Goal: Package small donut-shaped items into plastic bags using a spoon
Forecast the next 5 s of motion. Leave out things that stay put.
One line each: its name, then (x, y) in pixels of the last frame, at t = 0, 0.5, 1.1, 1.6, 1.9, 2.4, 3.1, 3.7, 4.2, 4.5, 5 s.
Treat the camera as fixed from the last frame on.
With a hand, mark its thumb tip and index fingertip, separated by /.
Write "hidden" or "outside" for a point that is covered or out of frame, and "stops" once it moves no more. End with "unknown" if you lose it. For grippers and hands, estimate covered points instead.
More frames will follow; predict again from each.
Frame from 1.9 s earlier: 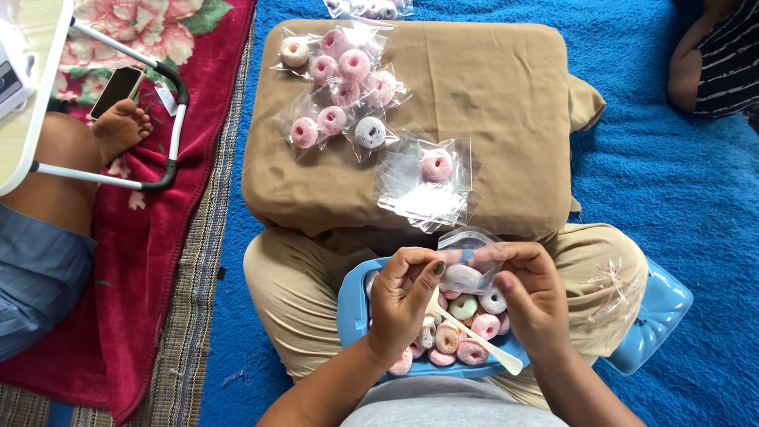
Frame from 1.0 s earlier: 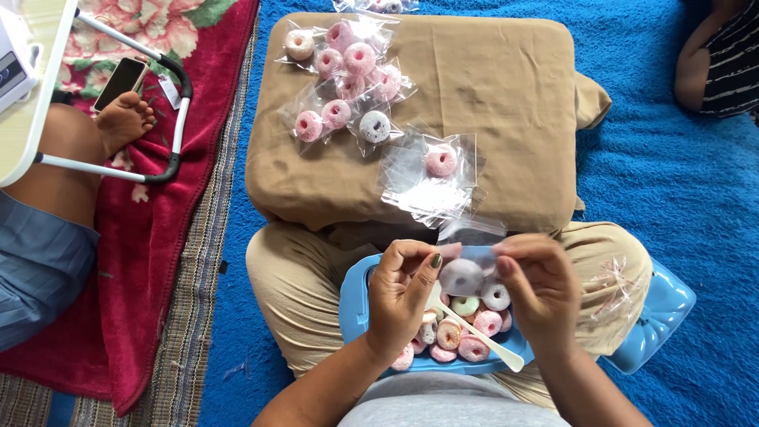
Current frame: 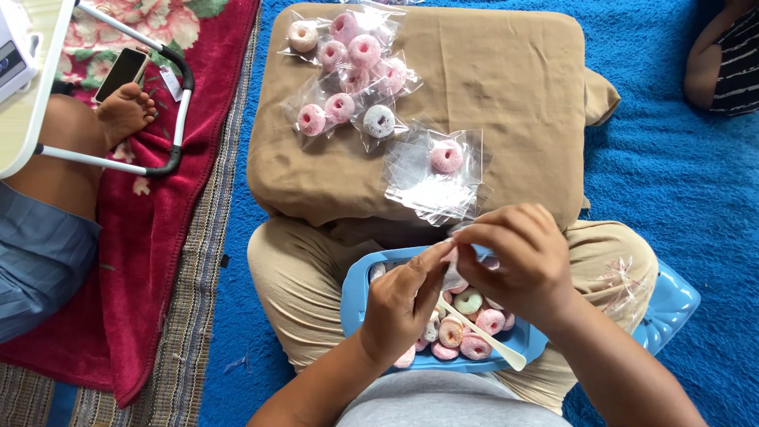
clear bag with a pale grey donut: (455, 273) (437, 269) (436, 260) (455, 270) (461, 273) (441, 263) (450, 268) (457, 276) (460, 282) (463, 288) (475, 312)
thin adhesive backing strip: hidden (524, 239) (619, 276) (628, 291) hidden hidden hidden hidden hidden hidden hidden
left hand: (445, 271)/(448, 243) (412, 265)/(413, 235) (406, 256)/(405, 227) (424, 267)/(423, 233) (432, 270)/(432, 236) (412, 260)/(411, 228) (419, 264)/(417, 232) (429, 274)/(429, 239) (437, 273)/(439, 247) (435, 274)/(445, 256) (438, 285)/(450, 277)
right hand: (458, 244)/(461, 237) (580, 244)/(587, 236) (632, 280)/(630, 282) (604, 270)/(610, 267) (501, 269)/(498, 253) (618, 245)/(615, 232) (609, 261)/(612, 260) (491, 266)/(494, 262) (493, 271)/(494, 247) (504, 274)/(494, 250) (516, 283)/(497, 285)

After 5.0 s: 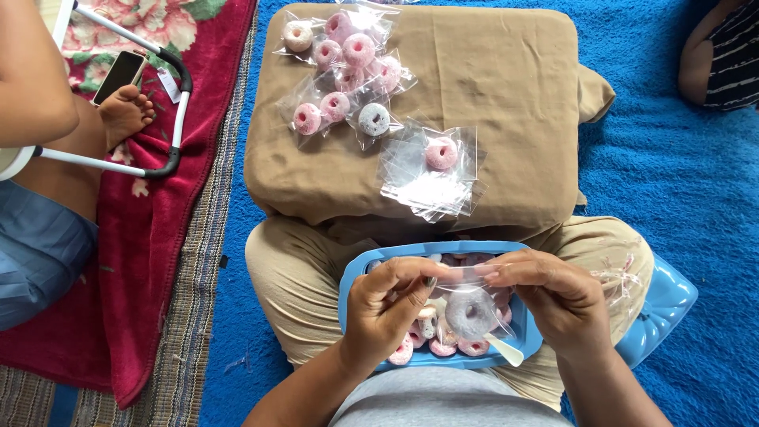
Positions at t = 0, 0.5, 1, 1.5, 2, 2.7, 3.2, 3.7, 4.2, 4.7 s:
clear bag with a pale grey donut: (470, 308) (474, 318) (469, 303) (471, 307) (465, 305) (465, 309) (468, 310) (410, 236) (304, 72) (306, 74)
left hand: (432, 282)/(444, 274) (427, 292)/(436, 264) (440, 294)/(433, 265) (448, 302)/(440, 274) (439, 300)/(436, 266) (433, 298)/(433, 260) (449, 305)/(456, 284) (377, 223)/(378, 219) (274, 64)/(264, 54) (388, 172)/(387, 160)
right hand: (510, 279)/(491, 281) (513, 287)/(492, 287) (532, 284)/(514, 254) (479, 297)/(481, 288) (496, 286)/(480, 276) (507, 294)/(485, 287) (505, 295)/(481, 286) (510, 280)/(496, 260) (510, 287)/(492, 271) (515, 246)/(505, 231)

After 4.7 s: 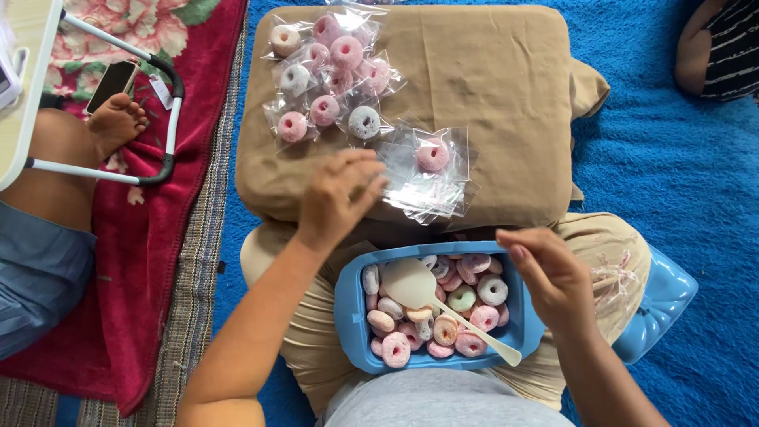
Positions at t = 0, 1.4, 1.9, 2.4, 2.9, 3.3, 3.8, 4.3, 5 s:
clear plastic bag: hidden hidden (391, 193) (379, 197) (380, 224) (381, 223) (387, 226) (410, 233) (411, 242)
clear bag with a pink donut: (433, 155) (433, 155) (433, 155) (433, 155) (428, 155) (445, 160) (449, 155) (444, 157) (417, 167)
left hand: (381, 177)/(379, 165) (383, 206)/(387, 200) (364, 213)/(365, 213) (354, 211)/(355, 211) (377, 210)/(380, 219) (391, 215)/(387, 215) (397, 218)/(395, 215) (393, 219)/(388, 226) (389, 234)/(385, 239)
right hand: (510, 250)/(500, 234) (425, 233)/(417, 202) (429, 232)/(421, 201) (428, 232)/(423, 197) (426, 231)/(425, 186) (448, 212)/(443, 193) (450, 215)/(444, 192) (450, 196)/(441, 173) (445, 249)/(433, 207)

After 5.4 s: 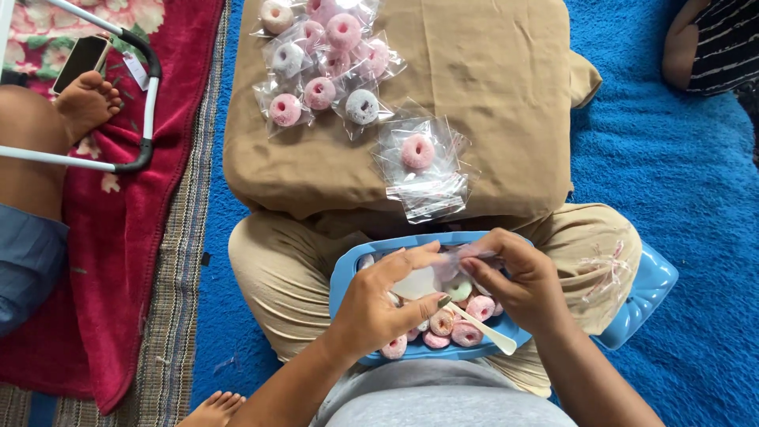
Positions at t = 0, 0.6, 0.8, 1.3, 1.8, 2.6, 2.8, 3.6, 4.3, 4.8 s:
clear plastic bag: (448, 263) (453, 266) (450, 261) (439, 283) (397, 252) (357, 228) (344, 223) (340, 222) (349, 221) (364, 223)
cream plastic spoon: (452, 306) (452, 306) (452, 306) (452, 306) (452, 306) (459, 286) (438, 280) (465, 318) (443, 287) (452, 278)
left hand: (440, 299)/(444, 259) (442, 273)/(436, 250) (441, 268)/(437, 245) (449, 289)/(448, 246) (399, 261)/(402, 248) (357, 243)/(348, 227) (345, 239)/(335, 223) (338, 236)/(331, 222) (350, 238)/(340, 224) (362, 238)/(350, 220)
right hand: (466, 263)/(465, 262) (476, 265)/(476, 271) (500, 254)/(472, 274) (469, 282)/(468, 273) (479, 316)/(490, 305) (515, 315)/(510, 300) (507, 325)/(489, 301) (541, 376)/(512, 351) (502, 329)/(486, 312) (524, 265)/(495, 272)

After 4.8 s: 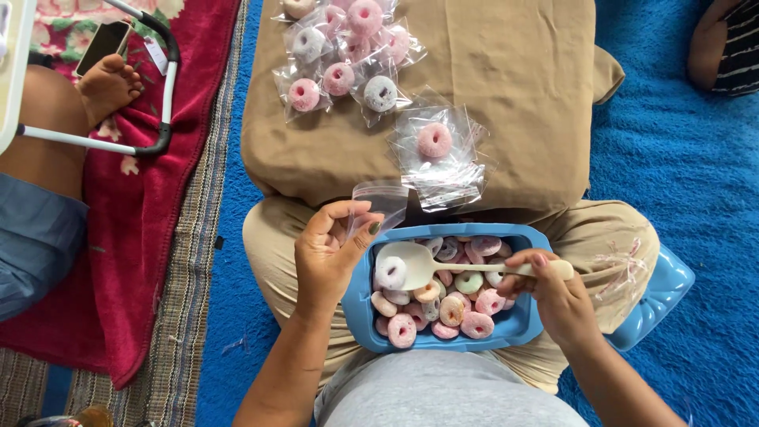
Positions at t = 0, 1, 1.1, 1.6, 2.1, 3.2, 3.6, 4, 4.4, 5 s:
clear plastic bag: (378, 209) (447, 258) (447, 260) (443, 262) (445, 265) (454, 244) (363, 197) (383, 204) (407, 218) (462, 245)
pale grey powdered donut: (393, 272) (475, 239) (474, 241) (470, 243) (470, 243) (452, 259) (364, 202) (396, 216) (418, 231) (464, 259)
cream plastic spoon: (465, 267) (597, 241) (596, 241) (592, 236) (588, 236) (552, 283) (544, 302) (452, 297) (468, 306) (468, 306)
left hand: (376, 223)/(365, 205) (437, 274)/(441, 254) (436, 272)/(440, 246) (440, 274)/(446, 256) (444, 276)/(448, 251) (441, 258)/(443, 232) (353, 208)/(345, 189) (384, 216)/(375, 196) (408, 228)/(403, 201) (461, 260)/(455, 230)
right hand: (537, 258)/(507, 265) outside/(709, 250) outside/(709, 251) outside/(697, 244) outside/(693, 251) (681, 425)/(656, 379) (661, 404)/(612, 375) (506, 339)/(480, 326) (552, 326)/(492, 306) (482, 267)/(492, 240)

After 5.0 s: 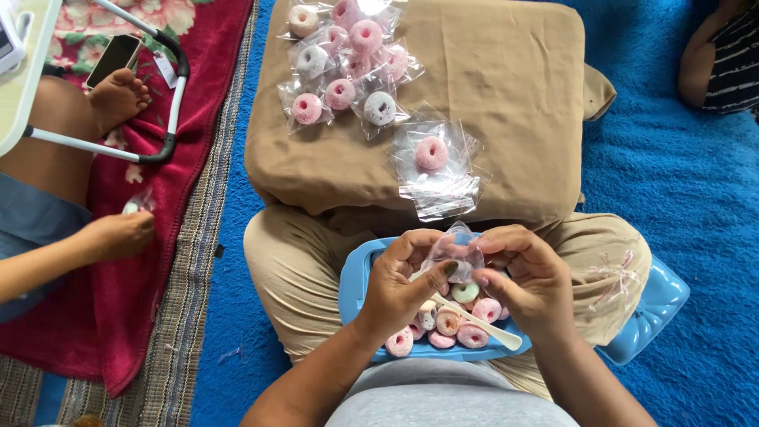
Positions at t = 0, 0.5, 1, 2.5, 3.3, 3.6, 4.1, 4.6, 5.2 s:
clear plastic bag: (457, 253) (480, 249) (472, 269) (462, 277) (464, 280) (455, 271) (445, 259) (453, 264) (458, 270)
pale grey powdered donut: (458, 266) (474, 270) (466, 282) (461, 291) (463, 289) (450, 285) (442, 276) (450, 281) (455, 288)
thin adhesive backing strip: hidden hidden hidden hidden (528, 259) (624, 265) (601, 281) hidden hidden
left hand: (455, 267)/(450, 238) (463, 271)/(456, 241) (452, 260)/(452, 250) (456, 278)/(460, 257) (446, 279)/(455, 259) (434, 270)/(440, 248) (418, 256)/(421, 234) (424, 263)/(426, 239) (434, 271)/(432, 232)
right hand: (476, 274)/(485, 249) (498, 252)/(508, 254) (500, 278)/(508, 277) (469, 259)/(470, 254) (571, 258)/(574, 252) (638, 266)/(638, 266) (591, 291)/(599, 280) (577, 276)/(588, 271) (486, 268)/(491, 265)

